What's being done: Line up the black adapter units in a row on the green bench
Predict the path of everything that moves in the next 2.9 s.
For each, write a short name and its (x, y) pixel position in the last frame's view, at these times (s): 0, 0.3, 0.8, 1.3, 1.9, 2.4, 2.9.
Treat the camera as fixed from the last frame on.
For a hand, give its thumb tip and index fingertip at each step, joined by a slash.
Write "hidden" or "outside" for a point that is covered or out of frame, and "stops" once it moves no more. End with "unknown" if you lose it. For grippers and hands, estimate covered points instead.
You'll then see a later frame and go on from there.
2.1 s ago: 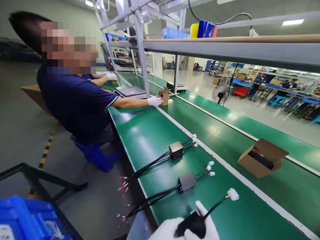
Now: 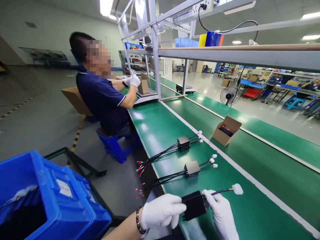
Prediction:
black adapter unit with cables: (194, 205) (198, 189) (193, 165) (193, 166) (190, 148) (189, 146) hidden
stack of black adapter units: (193, 169) (193, 169) (193, 169) (193, 173) (190, 154) (189, 152) hidden
left hand: (185, 204)/(182, 222) (167, 198)/(168, 203) (171, 171)/(172, 176) (165, 181)/(163, 177) (164, 161)/(164, 162) (169, 135)/(171, 136) (186, 138)/(185, 139)
right hand: (205, 191)/(204, 200) (207, 179)/(208, 190) (202, 156)/(203, 166) (190, 184)/(187, 181) (186, 159)/(186, 162) (191, 156)/(190, 155) unknown

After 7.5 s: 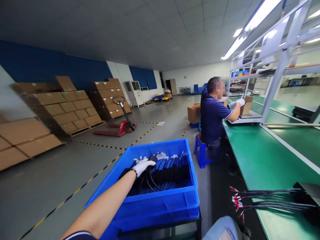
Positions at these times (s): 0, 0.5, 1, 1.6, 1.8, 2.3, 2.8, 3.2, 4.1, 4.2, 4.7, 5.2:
black adapter unit with cables: hidden (136, 145) (204, 226) hidden hidden hidden hidden hidden outside outside outside outside
bunch of black adapter units: hidden (136, 139) (208, 217) hidden hidden hidden hidden hidden hidden hidden hidden hidden

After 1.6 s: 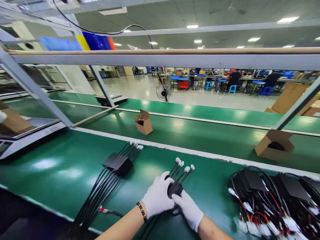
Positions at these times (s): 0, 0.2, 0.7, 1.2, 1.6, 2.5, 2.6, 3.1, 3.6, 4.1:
black adapter unit with cables: (177, 191) (179, 194) (179, 193) (181, 213) (164, 205) (149, 205) (149, 205) (143, 211) (138, 206) (141, 210)
left hand: (171, 201)/(173, 187) (175, 201)/(177, 187) (172, 207)/(171, 201) (173, 225)/(176, 214) (160, 225)/(165, 215) (148, 220)/(152, 204) (143, 214)/(152, 205) (132, 203)/(149, 202) (128, 204)/(137, 201) (139, 202)/(145, 196)
right hand: (171, 195)/(170, 190) (180, 197)/(181, 205) (192, 190)/(185, 178) (192, 197)/(186, 202) (168, 182)/(168, 173) (148, 185)/(157, 195) (150, 183)/(151, 195) (153, 181)/(141, 195) (136, 211)/(141, 185) (152, 182)/(139, 195)

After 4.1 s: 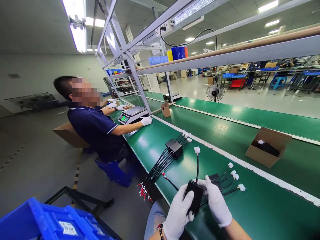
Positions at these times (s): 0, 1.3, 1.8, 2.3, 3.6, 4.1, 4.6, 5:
black adapter unit with cables: (194, 197) (192, 196) (183, 196) (181, 196) (170, 139) (170, 141) stops
left hand: (193, 189)/(195, 187) (176, 212)/(170, 224) (159, 216)/(150, 226) (150, 218)/(152, 222) (151, 151)/(153, 154) (155, 151)/(156, 154) stops
right hand: (206, 178)/(192, 183) (206, 176)/(198, 179) (205, 174)/(197, 177) (201, 171)/(195, 175) (178, 125)/(179, 127) (176, 128)/(177, 130) (178, 130)/(179, 131) (178, 131)/(179, 132)

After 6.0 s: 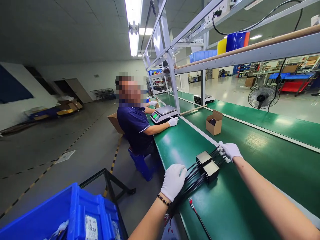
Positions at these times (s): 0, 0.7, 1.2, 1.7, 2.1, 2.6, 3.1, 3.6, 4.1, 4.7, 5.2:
left hand: (184, 170)/(185, 169) (193, 194)/(195, 196) outside outside outside outside outside outside outside outside outside
right hand: (219, 143)/(221, 149) (219, 145)/(221, 151) (259, 180)/(256, 185) outside outside outside outside unknown

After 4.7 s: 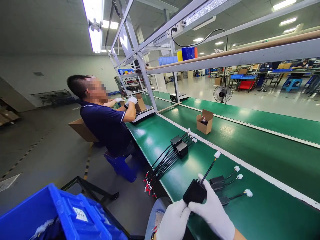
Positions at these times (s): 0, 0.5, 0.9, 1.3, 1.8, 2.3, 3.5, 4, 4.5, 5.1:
black adapter unit with cables: (195, 193) (198, 204) (195, 209) (199, 200) (199, 196) (204, 185) (196, 203) (191, 211) (185, 201) (182, 173)
left hand: (189, 206)/(195, 205) (191, 214)/(198, 215) (192, 196)/(192, 205) (195, 205)/(200, 194) (195, 215)/(194, 192) (170, 199)/(172, 203) unknown
right hand: (193, 199)/(199, 176) (200, 182)/(202, 190) (198, 186)/(197, 194) (208, 179)/(201, 185) (208, 179)/(200, 180) (218, 173)/(212, 169) (207, 180)/(205, 187) (229, 170)/(210, 176) (200, 182)/(194, 186) (187, 155)/(188, 162)

